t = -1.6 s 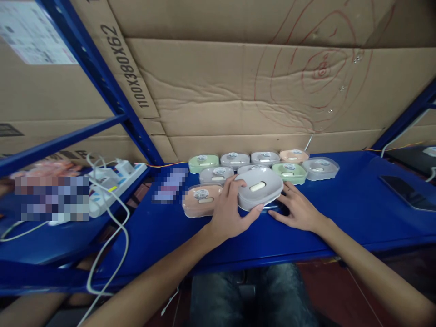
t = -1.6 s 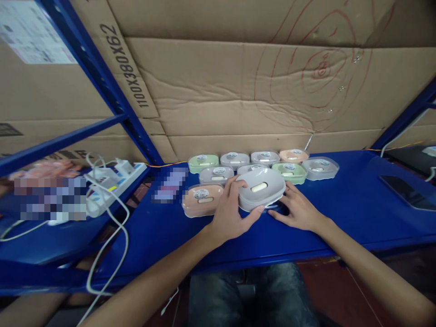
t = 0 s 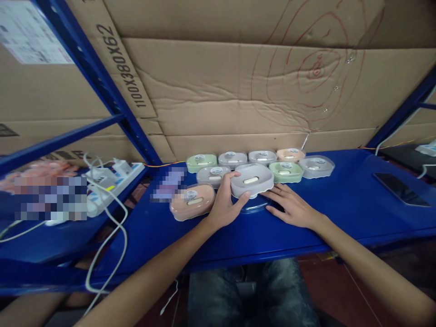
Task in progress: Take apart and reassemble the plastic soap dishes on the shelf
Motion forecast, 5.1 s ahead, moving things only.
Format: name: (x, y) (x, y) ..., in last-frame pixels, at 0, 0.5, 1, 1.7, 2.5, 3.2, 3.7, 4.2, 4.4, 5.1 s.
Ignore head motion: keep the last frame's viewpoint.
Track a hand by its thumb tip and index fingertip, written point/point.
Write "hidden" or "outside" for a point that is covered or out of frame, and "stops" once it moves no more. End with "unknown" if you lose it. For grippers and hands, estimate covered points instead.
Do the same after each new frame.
gray slotted soap dish insert: (252, 181) (249, 179) (250, 178) (266, 197) (266, 193) (267, 195) (270, 193) (311, 191) (298, 196) (291, 193)
cream soap dish base: (251, 181) (249, 179) (249, 178) (266, 196) (266, 193) (266, 195) (266, 206) (250, 183) (254, 188) (276, 227)
left hand: (247, 192)/(240, 176) (246, 189)/(238, 175) (245, 187)/(238, 173) (263, 216)/(257, 182) (265, 215)/(253, 171) (265, 217)/(252, 176) (264, 214)/(253, 181) (247, 193)/(237, 172) (250, 202)/(245, 177) (272, 250)/(271, 215)
right hand: (267, 208)/(256, 192) (267, 210)/(259, 193) (272, 205)/(273, 190) (279, 213)/(275, 183) (284, 207)/(277, 187) (287, 208)/(279, 187) (290, 207)/(284, 183) (327, 200)/(321, 188) (312, 206)/(307, 192) (305, 205)/(299, 189)

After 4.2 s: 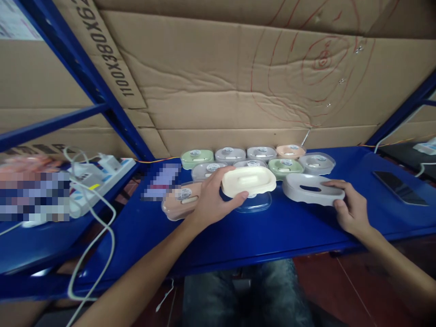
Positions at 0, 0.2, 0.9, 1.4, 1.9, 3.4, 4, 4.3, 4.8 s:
gray slotted soap dish insert: (312, 190) (298, 195) (291, 192) stops
cream soap dish base: (249, 182) (253, 187) (276, 228) (276, 228) (277, 215) (323, 188) (321, 187) (325, 187) (325, 187)
left hand: (246, 192)/(236, 170) (249, 202)/(244, 175) (271, 252)/(271, 216) (271, 252)/(269, 216) (271, 244)/(270, 202) (252, 207)/(259, 200) (253, 208)/(260, 198) (254, 209)/(261, 196) (255, 210)/(260, 195)
right hand: (329, 200)/(322, 187) (312, 206)/(307, 190) (305, 204)/(299, 188) (304, 204)/(297, 188) (299, 246)/(292, 201) (336, 194)/(323, 182) (337, 195)/(325, 182) (342, 189)/(331, 177) (304, 169)/(312, 151)

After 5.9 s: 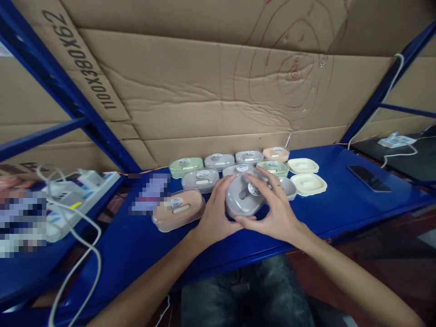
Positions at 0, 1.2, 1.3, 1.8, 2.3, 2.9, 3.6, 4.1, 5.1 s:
gray slotted soap dish insert: (244, 196) (212, 170) (213, 171) (226, 178) (235, 185) (236, 186) (234, 183) (248, 189) (289, 216)
clear soap dish lid: (247, 191) (289, 161) (293, 160) (319, 137) (310, 145) (303, 151) stops
left hand: (251, 217)/(237, 176) (220, 180)/(196, 158) (221, 181)/(197, 159) (234, 191)/(215, 166) (240, 200)/(227, 172) (241, 203)/(229, 174) (239, 198)/(225, 171) (242, 211)/(233, 169) (245, 210)/(248, 196)
right hand: (238, 217)/(245, 175) (322, 150)/(265, 153) (327, 149)/(267, 153) (310, 138)/(312, 136) unknown

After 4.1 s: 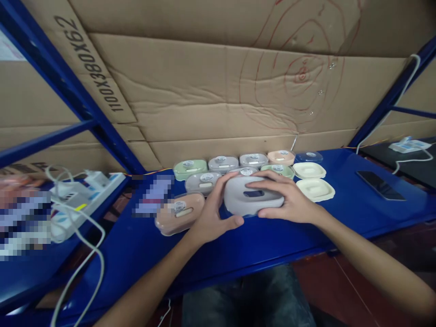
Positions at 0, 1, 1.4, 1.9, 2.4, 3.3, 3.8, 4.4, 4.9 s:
gray slotted soap dish insert: (253, 195) (295, 224) stops
gray slotted soap dish insert: (246, 182) (246, 182) (246, 182) (240, 181) (242, 180) (253, 177) (242, 197) (203, 172) (211, 176)
clear soap dish lid: (246, 176) (246, 176) (246, 176) (241, 175) (242, 174) (255, 169) (245, 188) (261, 182) (242, 201)
cream soap dish base: hidden (244, 181) (244, 181) (242, 181) (243, 179) (253, 176) (242, 195) (206, 168) (214, 172)
left hand: (247, 219)/(238, 174) (249, 216)/(252, 201) (249, 218)/(253, 203) (249, 219)/(253, 203) (246, 216)/(253, 204) (237, 196)/(225, 184) (245, 207)/(227, 170) (209, 176)/(184, 159) (217, 179)/(195, 163)
right hand: (257, 216)/(247, 187) (300, 245)/(287, 220) (258, 192)/(250, 169) (252, 188)/(240, 167) (250, 187)/(242, 166) (260, 189)/(255, 158) (250, 211)/(238, 172) (260, 200)/(253, 166) (249, 217)/(239, 188)

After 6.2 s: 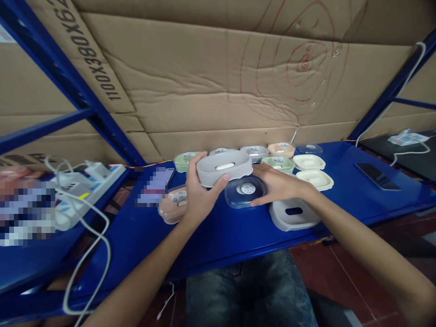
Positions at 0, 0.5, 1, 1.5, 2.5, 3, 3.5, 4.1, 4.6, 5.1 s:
clear soap dish lid: (245, 196) (245, 196) (245, 196) (245, 196) (245, 196) (245, 184) (245, 174) (247, 174) stops
gray slotted soap dish insert: (224, 167) (241, 179) (242, 175) (258, 149) (309, 224) (333, 238) (321, 245) (261, 240) (243, 208) (244, 194)
clear soap dish lid: (245, 190) (248, 195) (248, 195) (248, 195) (248, 195) (248, 181) (248, 171) stops
cream soap dish base: (225, 166) (241, 179) (241, 174) (240, 179) (233, 171) (255, 193) (253, 191) (234, 171) (232, 169) (230, 168)
left hand: (228, 174)/(207, 154) (242, 190)/(226, 160) (239, 182)/(225, 158) (237, 179)/(224, 159) (233, 176)/(220, 162) (255, 206)/(244, 177) (254, 201)/(245, 176) (223, 174)/(223, 160) (220, 171)/(220, 158) (220, 169)/(219, 158)
right hand: (251, 206)/(239, 174) (247, 194)/(238, 166) (245, 183)/(243, 173) (270, 158)/(262, 153) (326, 244)/(307, 225) (356, 261)/(331, 237) (339, 272)/(316, 244) (271, 271)/(262, 242) (251, 225)/(246, 208) (242, 214)/(245, 196)

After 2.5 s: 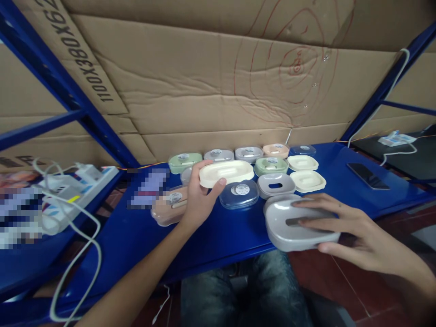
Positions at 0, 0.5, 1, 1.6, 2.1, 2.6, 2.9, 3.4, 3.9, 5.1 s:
clear soap dish lid: (239, 197) (239, 184) (239, 176) stops
gray slotted soap dish insert: (300, 223) (323, 237) (311, 244) (253, 240) (237, 209) (239, 195) (238, 194) (240, 193) stops
clear soap dish lid: (239, 192) (239, 182) (239, 173) stops
cream soap dish base: (226, 173) (248, 194) (246, 192) (228, 172) (225, 170) (224, 170) (225, 170) (245, 186) (348, 197) (322, 198)
left hand: (226, 178)/(213, 163) (248, 207)/(238, 178) (247, 202)/(238, 177) (215, 175)/(217, 162) (212, 173)/(213, 160) (213, 171)/(212, 160) (216, 174)/(212, 160) (241, 207)/(232, 163) (255, 226)/(261, 203) (248, 211)/(250, 196)
right hand: (316, 243)/(297, 225) (344, 259)/(321, 236) (328, 270)/(306, 243) (263, 271)/(255, 242) (245, 226)/(240, 209) (236, 215)/(239, 197) (237, 214)/(238, 194) (255, 205)/(252, 173) (358, 204)/(349, 193) unknown

